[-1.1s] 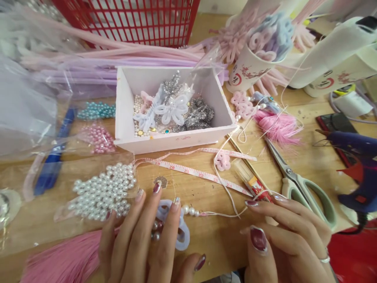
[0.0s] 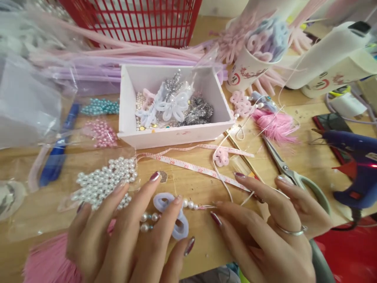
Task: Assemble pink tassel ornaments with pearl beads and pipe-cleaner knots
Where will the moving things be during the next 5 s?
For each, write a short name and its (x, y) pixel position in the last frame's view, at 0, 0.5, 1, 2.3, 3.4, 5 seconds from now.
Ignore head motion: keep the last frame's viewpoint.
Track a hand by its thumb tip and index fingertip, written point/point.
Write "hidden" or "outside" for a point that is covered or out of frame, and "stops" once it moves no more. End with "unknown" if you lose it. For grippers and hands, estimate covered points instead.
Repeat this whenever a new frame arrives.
pink tassel ornament with pearls and blue bow: (112, 228) (115, 222) (102, 232) (88, 240) (86, 243) (77, 262)
left hand: (166, 238)/(174, 202) (177, 232)/(180, 193) (183, 211)/(189, 203) (176, 223)/(191, 227) (175, 228)/(180, 205) (191, 226)/(187, 210)
right hand: (225, 210)/(222, 207) (229, 210)/(220, 210) (224, 205)/(215, 209) (221, 207)/(213, 202) unknown

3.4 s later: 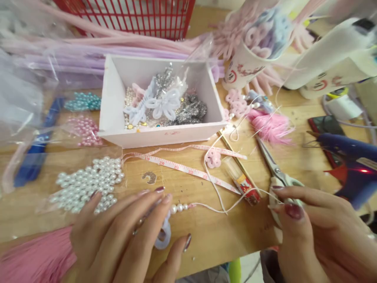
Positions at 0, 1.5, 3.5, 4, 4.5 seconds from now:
pink tassel ornament with pearls and blue bow: (65, 248) (47, 274) (60, 258) (54, 263) (62, 258)
left hand: (163, 230)/(168, 207) (178, 229)/(175, 213) (177, 232)/(179, 216) stops

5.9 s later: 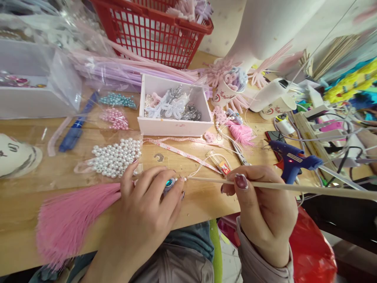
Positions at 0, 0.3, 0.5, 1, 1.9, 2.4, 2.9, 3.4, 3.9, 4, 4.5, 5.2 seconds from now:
pink tassel ornament with pearls and blue bow: (112, 193) (111, 193) (111, 193) (112, 192) (113, 192) (111, 193) (111, 193) (111, 193) (111, 193) (111, 193) (98, 198) (98, 195)
wooden stick: (280, 186) (278, 177) (279, 170) (279, 193) (262, 179) (317, 193) (247, 208) (305, 188) (252, 160) (259, 163) stops
left hand: (177, 190)/(182, 185) (176, 189)/(182, 185) (175, 189)/(182, 184) (176, 190)/(181, 184) (175, 190)/(183, 182) (207, 175)/(196, 135) unknown
right hand: (231, 179)/(227, 183) (242, 170)/(233, 178) (265, 161)/(252, 178) (255, 179)/(242, 186) (252, 169)/(247, 157) (322, 207)/(321, 194) (278, 220)/(250, 216) (307, 181)/(301, 165) (279, 173)/(267, 152) (288, 190)/(287, 164) (173, 233)/(203, 183) (178, 222)/(199, 178)

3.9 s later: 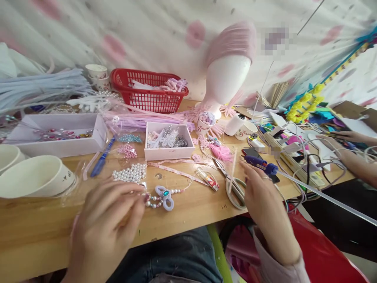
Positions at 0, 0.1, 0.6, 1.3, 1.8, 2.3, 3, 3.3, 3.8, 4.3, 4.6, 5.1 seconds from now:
pink tassel ornament with pearls and blue bow: (148, 202) (148, 202) (118, 206) (119, 204) (119, 202) (120, 201) (119, 202) (106, 208) (120, 206) (145, 205) (130, 212) (131, 236)
left hand: (136, 199)/(140, 203) (147, 205)/(156, 201) (165, 217)/(169, 198) (163, 218)/(166, 197) (161, 219)/(165, 200) (160, 218)/(165, 200) (156, 215)/(163, 198) (149, 214)/(159, 202) (182, 190)/(182, 201) (165, 164)/(157, 193) (168, 170)/(161, 174) (164, 184)/(159, 203)
right hand: (246, 179)/(237, 164) (246, 187)/(242, 169) (172, 235)/(190, 189) (175, 228)/(187, 186) (170, 220)/(184, 181) (170, 226)/(186, 183) (202, 200)/(196, 190) (189, 187)/(186, 192) (189, 185)/(187, 198) (235, 150)/(229, 176) (308, 121)/(281, 164) (260, 156)/(252, 149)

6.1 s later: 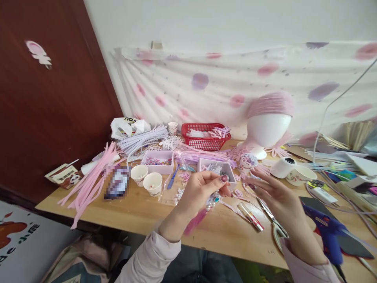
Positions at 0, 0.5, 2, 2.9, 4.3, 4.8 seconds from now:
pink tassel ornament with pearls and blue bow: (205, 209) (201, 189) (261, 216) (234, 203) (222, 211) (230, 225)
left hand: (233, 177)/(228, 188) (221, 153)/(218, 167) (256, 169)/(241, 165) (243, 162)/(232, 169) (231, 170)/(227, 172) (246, 179)/(243, 173)
right hand: (248, 187)/(247, 173) (236, 179)/(232, 175) (268, 205)/(244, 192) (241, 180)/(232, 182) (240, 215)/(241, 217) (257, 217)/(257, 218)

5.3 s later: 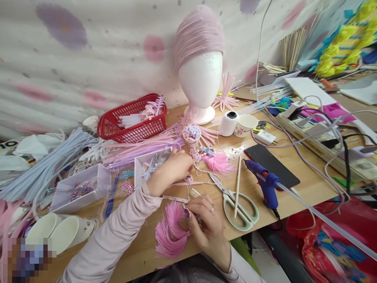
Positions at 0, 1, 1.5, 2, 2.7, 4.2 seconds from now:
pink pipe-cleaner knot: (196, 156) (172, 143) (141, 191) (145, 202) (151, 182) (144, 199)
pink pipe-cleaner knot: hidden (196, 158) (196, 158) (197, 158) (208, 158) (138, 202)
left hand: (188, 172)/(190, 173) (170, 143)/(173, 139) (137, 191)/(140, 182) (136, 204)/(142, 198) (143, 183)/(150, 178) (135, 216)/(135, 193)
right hand: (190, 212)/(185, 215) (194, 201)/(188, 197) (206, 152)/(200, 148) (200, 162)/(197, 151) (209, 158)/(205, 160) (137, 203)/(141, 201)

